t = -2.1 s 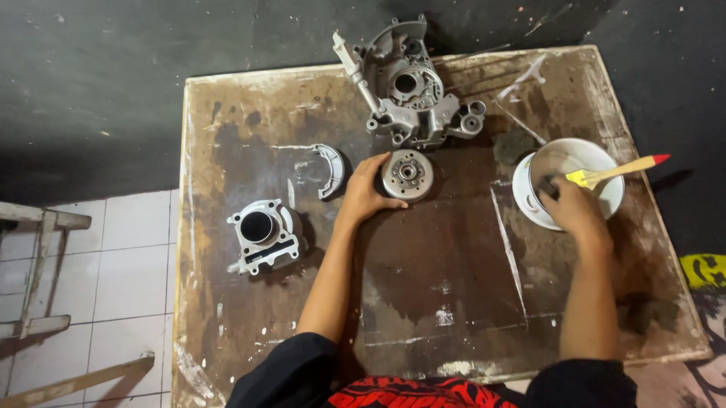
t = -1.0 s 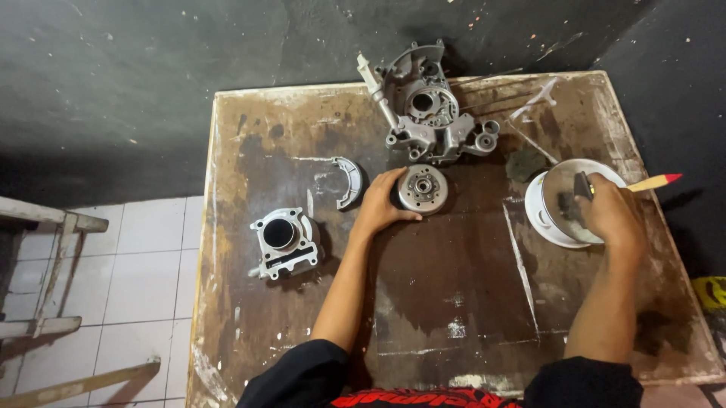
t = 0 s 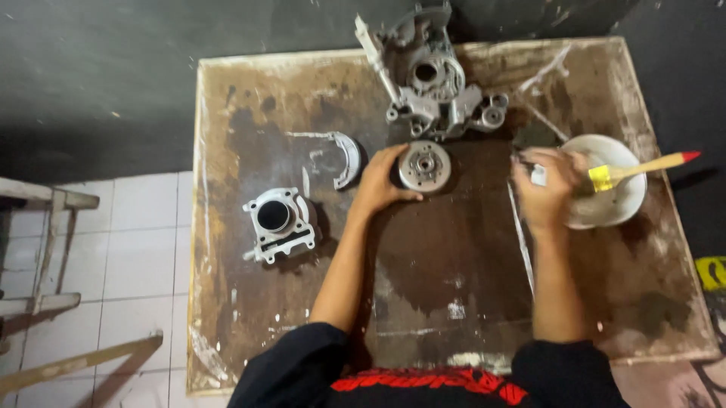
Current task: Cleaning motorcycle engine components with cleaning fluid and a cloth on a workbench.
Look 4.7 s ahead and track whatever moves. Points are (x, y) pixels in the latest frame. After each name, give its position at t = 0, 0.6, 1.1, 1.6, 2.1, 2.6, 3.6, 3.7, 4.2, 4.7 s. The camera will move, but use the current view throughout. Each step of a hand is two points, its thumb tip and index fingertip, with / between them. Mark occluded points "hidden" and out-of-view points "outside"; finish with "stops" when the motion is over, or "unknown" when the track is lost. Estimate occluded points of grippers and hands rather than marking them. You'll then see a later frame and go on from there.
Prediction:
small dark grey abrasive cloth: (523, 159) (423, 174) (420, 183) (442, 158) (441, 153) (441, 152) (437, 145) stops
left hand: (420, 199)/(406, 145) (422, 196)/(407, 144) (416, 182)/(409, 141) (420, 197)/(406, 145) stops
right hand: (517, 160)/(527, 159) (419, 207)/(429, 179) (414, 207)/(422, 185) (429, 182)/(435, 167) (428, 180)/(437, 154) (422, 177)/(435, 147) (428, 180)/(434, 155) (430, 181)/(436, 156) (428, 173)/(435, 150) (431, 172)/(437, 150)

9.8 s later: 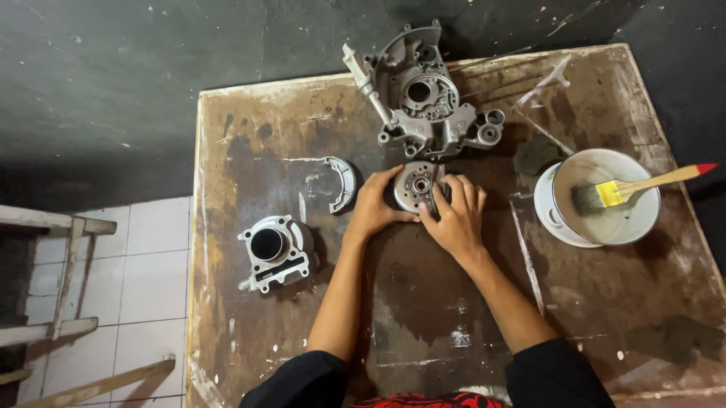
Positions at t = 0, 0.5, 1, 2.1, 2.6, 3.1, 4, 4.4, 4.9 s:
small dark grey abrasive cloth: (439, 181) (439, 176) (436, 173) (436, 171) (438, 174) (435, 169) (423, 177) (417, 183) (409, 181)
right hand: (423, 207)/(434, 188) (419, 205)/(432, 179) (416, 206)/(433, 178) (416, 217)/(434, 178) (420, 214)/(433, 182) (432, 207)/(432, 174) (406, 208)/(417, 176) (405, 214)/(409, 188) (406, 207)/(413, 180)

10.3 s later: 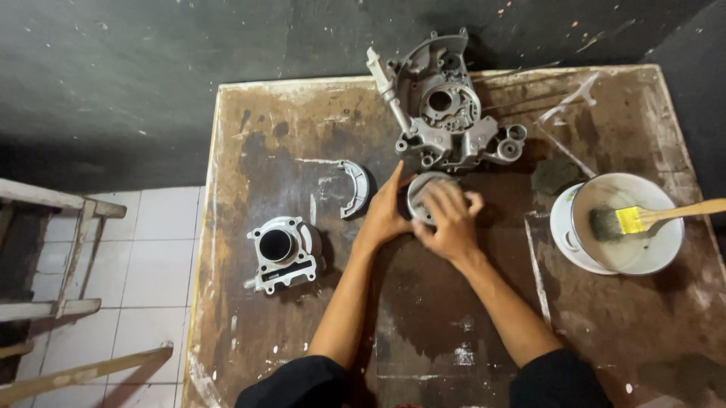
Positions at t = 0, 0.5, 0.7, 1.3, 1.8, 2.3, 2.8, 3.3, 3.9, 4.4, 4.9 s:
left hand: (421, 221)/(398, 159) (423, 223)/(415, 172) stops
right hand: (415, 218)/(424, 197) (422, 201)/(433, 184) (417, 214)/(427, 191) (421, 211)/(428, 188) (413, 218)/(421, 200) (427, 205)/(428, 186) (427, 208)/(426, 190) (415, 217)/(423, 196) (413, 217)/(426, 187) (419, 206)/(431, 184) (412, 216)/(424, 195)

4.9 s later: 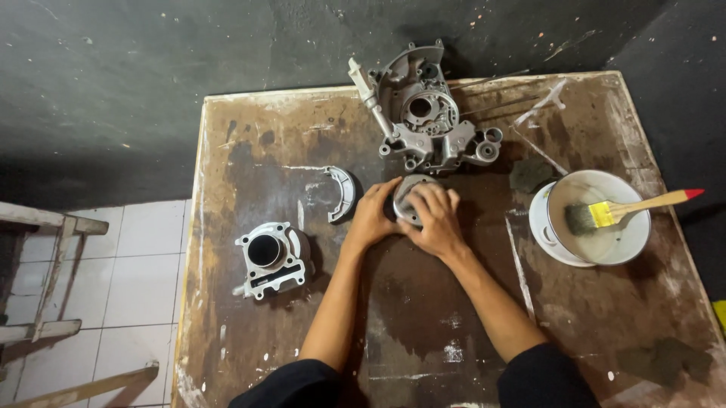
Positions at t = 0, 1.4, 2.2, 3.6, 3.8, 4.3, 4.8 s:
small dark grey abrasive cloth: (410, 193) (413, 186) (567, 227) (566, 216) (553, 189) (409, 189) (411, 189)
left hand: (406, 221)/(401, 176) (408, 226)/(401, 179) (416, 235)/(403, 178) (410, 235)/(397, 179) (412, 234)/(400, 178) (408, 223)/(402, 176) (409, 222)/(402, 176)
right hand: (398, 219)/(409, 199) (407, 213)/(417, 191) (567, 237)/(574, 232) (557, 217)/(563, 208) (548, 189)/(554, 178) (405, 224)/(414, 191) (398, 220)/(409, 195)

